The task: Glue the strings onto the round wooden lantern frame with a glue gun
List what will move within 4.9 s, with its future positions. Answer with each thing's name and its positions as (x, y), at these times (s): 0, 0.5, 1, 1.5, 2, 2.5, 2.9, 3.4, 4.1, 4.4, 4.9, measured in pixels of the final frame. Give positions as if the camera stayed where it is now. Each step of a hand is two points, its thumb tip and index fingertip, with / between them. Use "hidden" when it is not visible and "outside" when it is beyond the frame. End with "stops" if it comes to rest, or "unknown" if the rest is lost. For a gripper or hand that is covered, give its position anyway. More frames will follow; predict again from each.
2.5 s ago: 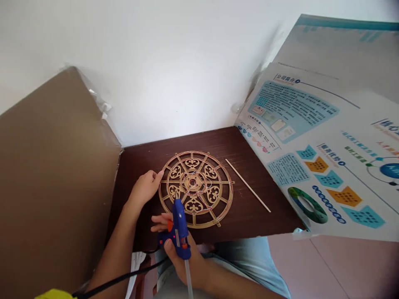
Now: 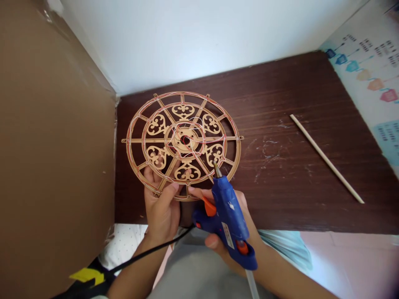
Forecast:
blue hot glue gun: (229, 217) (222, 212) (219, 211) (221, 211) (220, 205) (213, 199) (213, 201) (213, 205) (219, 210) (219, 222) (207, 220)
round wooden lantern frame with strings: (184, 144) (180, 143) (183, 143) (180, 142) (180, 140) (184, 139) (178, 138) (179, 137) (175, 135) (163, 139) (161, 147)
left hand: (178, 180)/(155, 152) (179, 178)/(157, 155) (180, 179)/(158, 157) (181, 180)/(155, 158) (181, 182)/(156, 156) (183, 180)/(165, 157) (178, 184)/(162, 159) (177, 184)/(160, 159) (174, 183)/(159, 157) (166, 183)/(148, 160) (164, 186)/(144, 163)
right hand: (205, 246)/(199, 187) (202, 246)/(192, 188) (202, 240)/(187, 190) (200, 244)/(188, 190) (199, 232)/(194, 183) (193, 226)/(185, 188) (194, 228)/(185, 186) (194, 238)/(182, 188) (196, 240)/(190, 198) (197, 263)/(190, 193) (188, 267)/(181, 188)

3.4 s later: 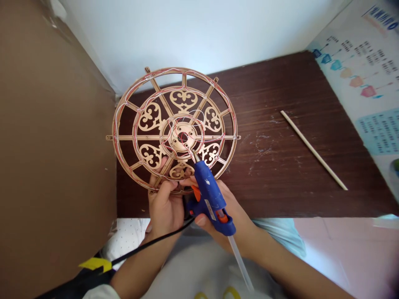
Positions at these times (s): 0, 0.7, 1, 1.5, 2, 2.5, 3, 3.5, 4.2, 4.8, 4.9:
blue hot glue gun: (210, 194) (216, 199) (217, 209) (207, 208) (204, 202) (200, 202) (204, 201) (218, 194) (194, 210) (190, 208) (190, 208)
round wooden lantern frame with strings: (178, 133) (173, 131) (164, 134) (163, 141) (166, 143) (168, 144) (168, 144) (158, 135) (144, 121) stops
left hand: (177, 178)/(160, 155) (174, 176)/(159, 153) (166, 176)/(148, 156) (164, 179)/(144, 158) (168, 178)/(152, 160) (169, 180)/(156, 159) (164, 181)/(153, 163) (159, 175)/(145, 159) (155, 169)/(138, 155) stops
right hand: (193, 223)/(182, 181) (195, 227)/(189, 190) (196, 246)/(189, 186) (188, 250)/(181, 181) (186, 240)/(182, 190) (180, 237)/(182, 196) (186, 236)/(183, 195) (201, 225)/(191, 193) (182, 245)/(176, 221) (178, 240)/(181, 226) (177, 241)/(181, 226)

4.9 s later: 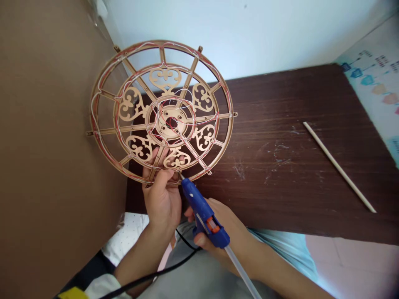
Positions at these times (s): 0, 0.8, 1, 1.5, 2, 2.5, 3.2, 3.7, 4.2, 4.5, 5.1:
blue hot glue gun: (201, 210) (202, 210) (201, 210) (201, 209) (199, 208) (201, 212) (242, 188) (222, 196) stops
round wooden lantern frame with strings: (166, 116) (166, 115) (166, 115) (164, 116) (164, 117) (162, 120) (160, 129) (160, 129) (160, 129) (169, 124) (171, 126)
thin wooden stick: (340, 167) (340, 167) (340, 167) (340, 167) (340, 167) (340, 167) (340, 167) (340, 167) (340, 167) (359, 175) (288, 154)
right hand: (192, 241)/(190, 227) (194, 238)/(190, 224) (190, 233)/(192, 227) (195, 235)/(192, 224) (195, 235)/(194, 225) (195, 244)/(186, 224) (261, 198)/(250, 187) (254, 224)/(263, 206) (337, 160)/(314, 136) (357, 166)/(325, 148) (292, 148)/(258, 185)

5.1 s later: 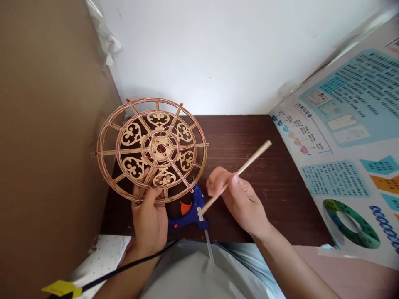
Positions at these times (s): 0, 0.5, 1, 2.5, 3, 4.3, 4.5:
round wooden lantern frame with strings: (156, 149) (157, 147) (161, 147) (171, 153) (170, 154) (173, 160) (176, 161)
thin wooden stick: (236, 177) (268, 207) (248, 222) (255, 229) (221, 208) (202, 225) (200, 223)
left hand: (161, 183)/(148, 170) (161, 183)/(146, 167) (163, 186)/(148, 167) (169, 190)/(161, 174) (168, 191)/(158, 177) (172, 193)/(162, 177) (173, 192)/(165, 178)
right hand: (233, 174)/(218, 200) (231, 198)/(215, 187) (186, 204)/(176, 200) (186, 206)/(176, 207) (205, 206)/(187, 197) (182, 219)/(173, 208) (178, 224)/(171, 209)

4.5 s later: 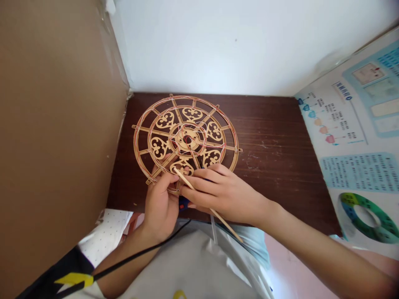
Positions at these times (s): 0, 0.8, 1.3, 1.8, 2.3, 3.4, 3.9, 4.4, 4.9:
round wooden lantern frame with strings: (186, 141) (186, 138) (193, 137) (188, 130) (192, 138) (196, 142) (196, 140) (190, 131) (169, 132)
thin wooden stick: (208, 206) (219, 217) (218, 225) (215, 227) (216, 228) (225, 239) (222, 237) (225, 251) (273, 171)
left hand: (181, 173)/(173, 159) (182, 178)/(168, 163) (184, 179)/(177, 174) (182, 179)/(174, 161) (178, 179)/(173, 167) (177, 179)/(175, 175) (178, 183)/(168, 165) (175, 185)/(164, 160) (164, 175)/(152, 149)
right hand: (186, 206)/(179, 190) (196, 217)/(181, 194) (190, 221)/(181, 193) (187, 225)/(179, 195) (188, 233)/(177, 199) (185, 255)/(180, 209) (186, 250)/(181, 210) (192, 262)/(182, 213) (267, 164)/(254, 151)

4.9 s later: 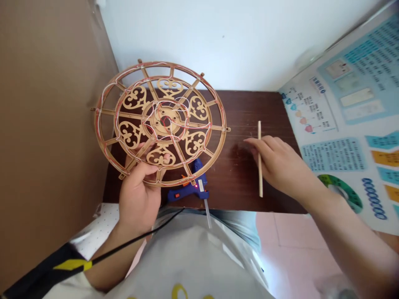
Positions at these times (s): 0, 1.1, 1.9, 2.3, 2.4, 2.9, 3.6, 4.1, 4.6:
blue hot glue gun: (195, 184) (204, 193) (193, 189) (184, 186) (183, 187) (182, 184) stops
round wooden lantern frame with strings: (162, 122) (149, 117) (154, 116) (157, 109) stops
thin wooden stick: (260, 159) (232, 155) stops
left hand: (159, 164)/(146, 139) (156, 163)/(140, 146) (155, 156)/(140, 139) (158, 152)/(142, 142) (158, 152)/(141, 141) (160, 151)/(142, 142) (159, 151)/(142, 141) (158, 152)/(143, 138) (158, 152)/(140, 136)
right hand: (254, 152)/(243, 141) (189, 193)/(189, 193) (180, 200)/(176, 182) (176, 197)/(173, 193) (174, 196)/(172, 194) (174, 193)/(173, 195) (173, 192)/(173, 196) stops

